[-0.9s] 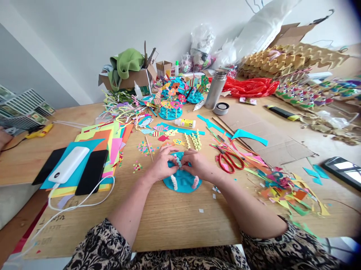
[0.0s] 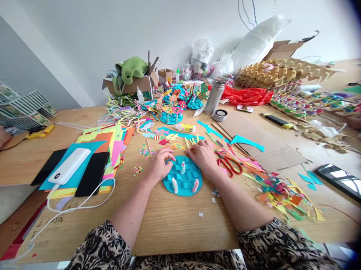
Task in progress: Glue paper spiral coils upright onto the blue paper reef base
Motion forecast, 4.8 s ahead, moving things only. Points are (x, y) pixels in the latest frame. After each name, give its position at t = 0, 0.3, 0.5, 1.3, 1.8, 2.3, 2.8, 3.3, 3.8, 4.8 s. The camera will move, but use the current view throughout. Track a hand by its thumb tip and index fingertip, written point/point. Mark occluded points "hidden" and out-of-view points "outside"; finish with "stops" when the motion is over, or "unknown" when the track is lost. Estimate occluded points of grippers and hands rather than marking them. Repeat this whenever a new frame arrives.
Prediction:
yellow paper spiral coil: (187, 143) (189, 142) (187, 141) (176, 153) (175, 153) (195, 146) (203, 160) (203, 162) stops
left hand: (168, 162)/(174, 161) (169, 159)/(174, 159) (171, 153)/(173, 151) (172, 150)/(172, 152) (174, 152)/(174, 155) (175, 151)/(174, 146) stops
right hand: (187, 150)/(190, 152) (193, 147)/(192, 151) (192, 146)/(192, 150) (186, 155)/(185, 154) (182, 159)/(181, 157) (192, 152)/(194, 156) (198, 166)/(205, 172) (198, 168)/(206, 173) stops

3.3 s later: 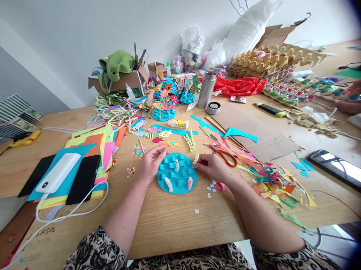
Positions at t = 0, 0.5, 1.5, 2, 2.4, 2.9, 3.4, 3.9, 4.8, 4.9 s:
left hand: (167, 152)/(167, 147) (167, 152)/(167, 147) (168, 150)/(167, 145) (188, 144)/(189, 146) (194, 148)/(193, 151) (200, 158)/(196, 157) (198, 154)/(194, 156) stops

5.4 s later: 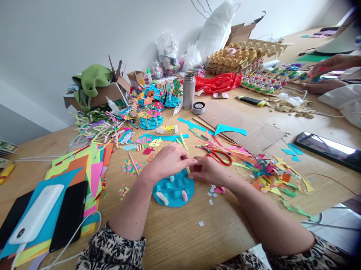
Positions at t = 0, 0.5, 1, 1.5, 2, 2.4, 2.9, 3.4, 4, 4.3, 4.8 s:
yellow paper spiral coil: (188, 170) (186, 167) (188, 167) (191, 168) hidden hidden hidden (195, 167) (193, 171) stops
right hand: (188, 176)/(192, 174) (186, 172)/(184, 165) (191, 176)/(193, 176) stops

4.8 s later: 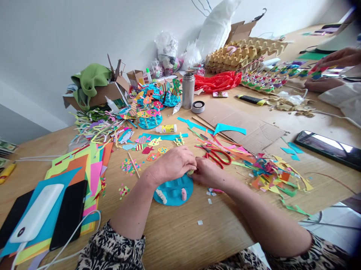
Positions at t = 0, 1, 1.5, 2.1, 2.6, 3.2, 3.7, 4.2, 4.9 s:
left hand: (197, 168)/(194, 172) (186, 168)/(192, 160) (179, 155)/(187, 155) (183, 163)/(191, 163) (189, 176)/(191, 169) (191, 175)/(189, 171) (191, 175)/(191, 172) (191, 175)/(190, 171) (185, 170)/(190, 162)
right hand: (192, 174)/(193, 175) (190, 176)/(193, 175) (187, 171)/(181, 162) (186, 167)/(187, 167) (187, 167)/(189, 168) (188, 164)/(192, 169) (188, 164)/(190, 166) (189, 163)/(190, 166) (195, 154)/(194, 161)

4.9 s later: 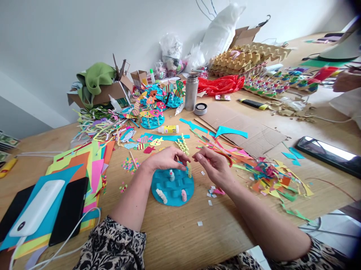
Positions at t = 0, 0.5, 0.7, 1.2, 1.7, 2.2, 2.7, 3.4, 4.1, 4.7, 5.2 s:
yellow paper spiral coil: (184, 143) (184, 143) (184, 143) (183, 142) (172, 136) (152, 156) (143, 174) (135, 173) (133, 171) (136, 177) (139, 177)
left hand: (187, 171)/(191, 163) (163, 128)/(163, 122) (157, 124)/(156, 118) (155, 124)/(157, 119) (168, 133)/(168, 131) (149, 151)/(149, 147) (151, 175)/(148, 174) (139, 170)/(137, 170) (144, 175)/(136, 170) (146, 180)/(142, 174) (153, 184)/(149, 179)
right hand: (197, 155)/(196, 162) (193, 151)/(193, 154) (188, 146)/(191, 150) (187, 141)/(188, 144) (180, 146)/(182, 149) (163, 165)/(163, 168) (168, 173)/(168, 168) (192, 191)/(189, 191) (206, 143)/(206, 145) (205, 144)/(206, 146) (201, 147)/(202, 149)

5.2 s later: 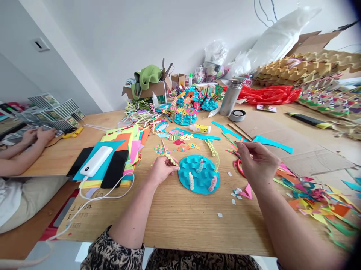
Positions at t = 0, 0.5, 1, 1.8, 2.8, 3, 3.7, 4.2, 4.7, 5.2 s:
yellow paper spiral coil: (171, 159) (175, 160) (177, 161) (177, 162) stops
right hand: (238, 144)/(237, 148) (238, 145)/(236, 148) (236, 146)/(234, 149) (236, 147)/(234, 150) (233, 147)/(233, 151) (233, 147)/(233, 151) (232, 147)/(231, 150) (203, 148)/(203, 151) (181, 161)/(179, 163) (179, 161)/(180, 165)

